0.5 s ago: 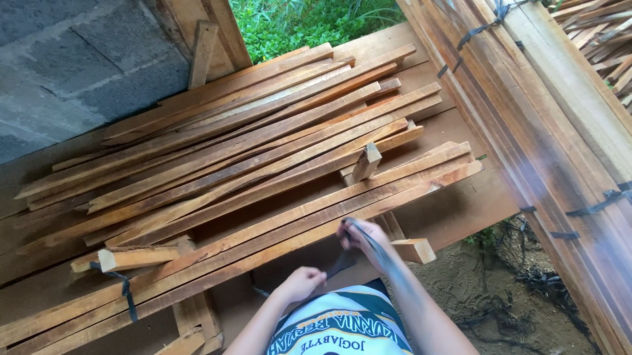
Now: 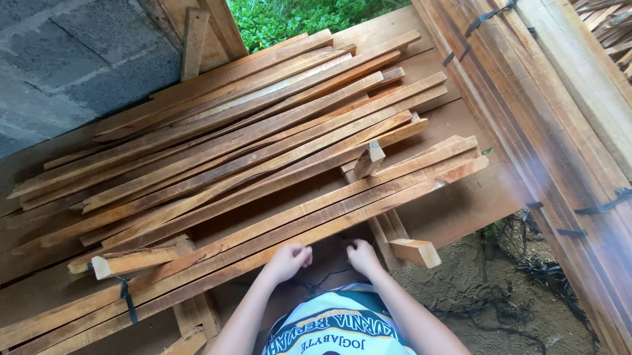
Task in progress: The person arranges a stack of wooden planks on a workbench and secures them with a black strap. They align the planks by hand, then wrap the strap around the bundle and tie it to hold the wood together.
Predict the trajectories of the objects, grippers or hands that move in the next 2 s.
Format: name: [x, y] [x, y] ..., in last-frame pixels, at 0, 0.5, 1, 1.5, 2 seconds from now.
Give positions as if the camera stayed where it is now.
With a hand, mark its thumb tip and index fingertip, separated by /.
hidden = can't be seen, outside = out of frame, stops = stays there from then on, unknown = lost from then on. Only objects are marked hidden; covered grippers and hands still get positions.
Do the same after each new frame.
black strap: [324, 277] [327, 268] [332, 262] [319, 214] [330, 216]
left hand: [308, 252]/[310, 263] [320, 188]/[313, 200] [342, 186]/[338, 197] [329, 198]/[331, 193] [325, 204]/[326, 196]
right hand: [348, 246]/[347, 247] [357, 233]/[352, 225] [356, 227]/[346, 228] [350, 238]/[351, 243] [325, 175]/[319, 184]

